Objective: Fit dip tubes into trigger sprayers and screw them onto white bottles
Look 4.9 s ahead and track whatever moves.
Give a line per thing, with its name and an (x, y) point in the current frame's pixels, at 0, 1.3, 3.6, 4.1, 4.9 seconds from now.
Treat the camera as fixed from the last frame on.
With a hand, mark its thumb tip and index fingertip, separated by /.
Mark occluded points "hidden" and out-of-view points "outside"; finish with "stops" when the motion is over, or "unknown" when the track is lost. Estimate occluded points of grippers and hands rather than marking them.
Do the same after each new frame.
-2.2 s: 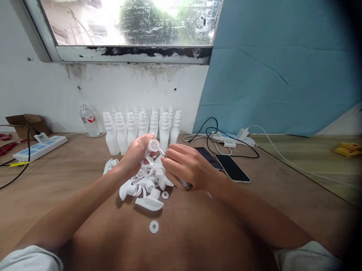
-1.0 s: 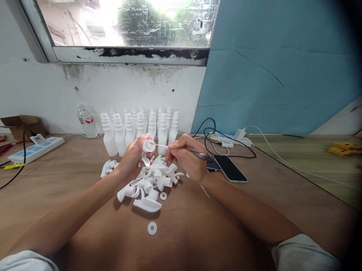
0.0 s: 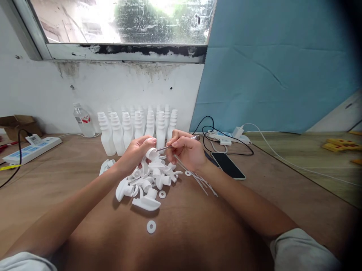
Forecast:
thin metal pick tool: (176, 144) (191, 169) stops
left hand: (157, 140)/(152, 150) (129, 165)/(124, 162) (98, 150)/(94, 156) (93, 150)/(91, 157) (148, 207)/(147, 195)
right hand: (174, 145)/(175, 146) (190, 164)/(187, 165) (223, 142)/(221, 141) unknown

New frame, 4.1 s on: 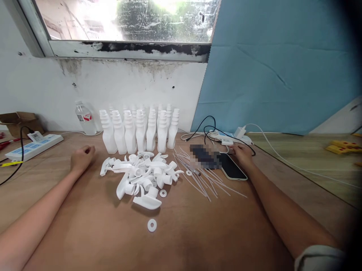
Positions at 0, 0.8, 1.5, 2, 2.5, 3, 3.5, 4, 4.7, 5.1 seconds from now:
white trigger sprayer head: (148, 201) (148, 201) (150, 206) (155, 209) (155, 211) (155, 215) (153, 215) stops
white ring gasket: (152, 225) (150, 226) (162, 232) (159, 202) (158, 205) (158, 211) hidden hidden hidden hidden
left hand: (94, 149)/(92, 156) (149, 206)/(147, 195) (151, 212)/(147, 201) (152, 216)/(150, 205) (152, 218)/(151, 208) (150, 218)/(150, 211) (146, 213)/(151, 215) (147, 212)/(153, 210) stops

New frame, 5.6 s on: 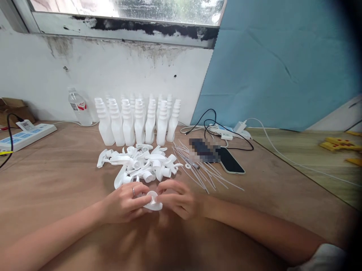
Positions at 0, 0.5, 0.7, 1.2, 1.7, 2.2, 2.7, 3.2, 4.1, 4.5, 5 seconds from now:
white trigger sprayer head: (151, 202) (150, 202) (152, 203) (152, 202) (154, 218) stops
translucent dip tube: hidden hidden hidden (197, 171) (196, 157) (196, 165) (202, 169) (204, 170) (184, 162) (197, 166) (180, 163)
left hand: (146, 203)/(150, 200) (146, 207)/(150, 201) (147, 212)/(151, 203) (148, 209)/(154, 194) (148, 224)/(159, 209) (146, 221)/(158, 209) (147, 221)/(158, 207) (147, 221)/(159, 206) (149, 222)/(157, 211) (149, 223)/(157, 213) (150, 222)/(157, 214)
right hand: (169, 198)/(158, 199) (193, 168)/(194, 171) (189, 175)/(195, 177) (192, 169)/(198, 171) (167, 195)/(167, 192) (166, 200)/(164, 200) (171, 203)/(166, 204) (170, 204)/(166, 205) (160, 199)/(159, 202) (163, 200)/(160, 207) (157, 204)/(159, 207)

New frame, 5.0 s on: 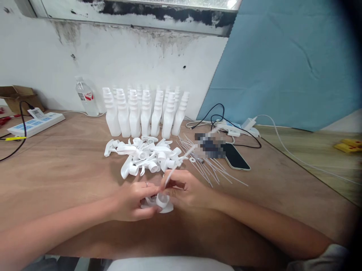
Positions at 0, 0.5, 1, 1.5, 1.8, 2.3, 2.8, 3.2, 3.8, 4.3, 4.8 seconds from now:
white trigger sprayer head: (159, 204) (160, 204) (160, 206) (160, 206) (167, 202) (202, 149) (250, 124) (253, 123) (232, 100) (205, 108) (191, 121)
translucent dip tube: (187, 154) (209, 162) (187, 153) (188, 149) (166, 157) (184, 79) (200, 108) (197, 106) hidden hidden hidden
white plastic bottle: (112, 114) (112, 114) (112, 114) (112, 114) (112, 114) (99, 96) (130, 114) (130, 111) (175, 157) (177, 166) (193, 169)
left hand: (155, 208)/(162, 201) (156, 208)/(162, 200) (156, 208)/(161, 197) (134, 159)/(135, 157) (116, 125)/(103, 111) (105, 118)/(92, 108) (114, 121)/(112, 110) (114, 118)/(113, 108) (161, 176)/(166, 155) (170, 184)/(169, 163) (165, 166)/(168, 150)
right hand: (163, 191)/(165, 193) (164, 190)/(165, 195) (163, 192)/(162, 194) (164, 201)/(159, 194) (168, 193)/(156, 179) (192, 151)/(190, 142) (248, 116)/(239, 113) (250, 115)/(241, 112) (231, 115)/(221, 114) (200, 130)/(198, 99) (195, 148)/(186, 122)

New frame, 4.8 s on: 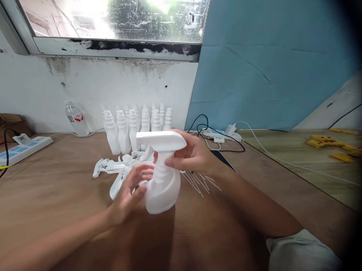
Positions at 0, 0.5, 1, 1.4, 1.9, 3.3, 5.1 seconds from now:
white trigger sprayer head: (162, 142) (160, 140) (160, 142) (162, 144) (162, 146) (199, 127) hidden
white plastic bottle: (163, 186) (156, 185) (149, 194) (148, 198) hidden (155, 197) hidden
left hand: (148, 183)/(152, 166) (161, 142)/(168, 130) (160, 145)/(168, 132) (161, 145)/(168, 133) (162, 146)/(168, 134) (155, 162)/(157, 162) unknown
right hand: (167, 166)/(159, 142) (157, 163)/(156, 150) (160, 159)/(154, 153) (152, 166)/(154, 153) (151, 169)/(152, 159) (178, 150)/(166, 148) (211, 113)/(211, 94)

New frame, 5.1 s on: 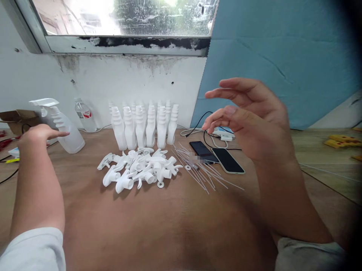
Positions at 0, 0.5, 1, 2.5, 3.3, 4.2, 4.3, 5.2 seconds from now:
white trigger sprayer head: hidden (136, 155) (137, 150) (160, 202) (163, 198) stops
white ring gasket: (188, 167) (188, 167) (186, 167) hidden (166, 192) hidden hidden hidden
right hand: (222, 108)/(222, 88) (196, 165)/(191, 165) (191, 170)/(189, 167) (170, 207)/(167, 201) (169, 205)/(166, 198) (165, 206)/(160, 194) (165, 205)/(160, 197) (191, 171)/(196, 173)

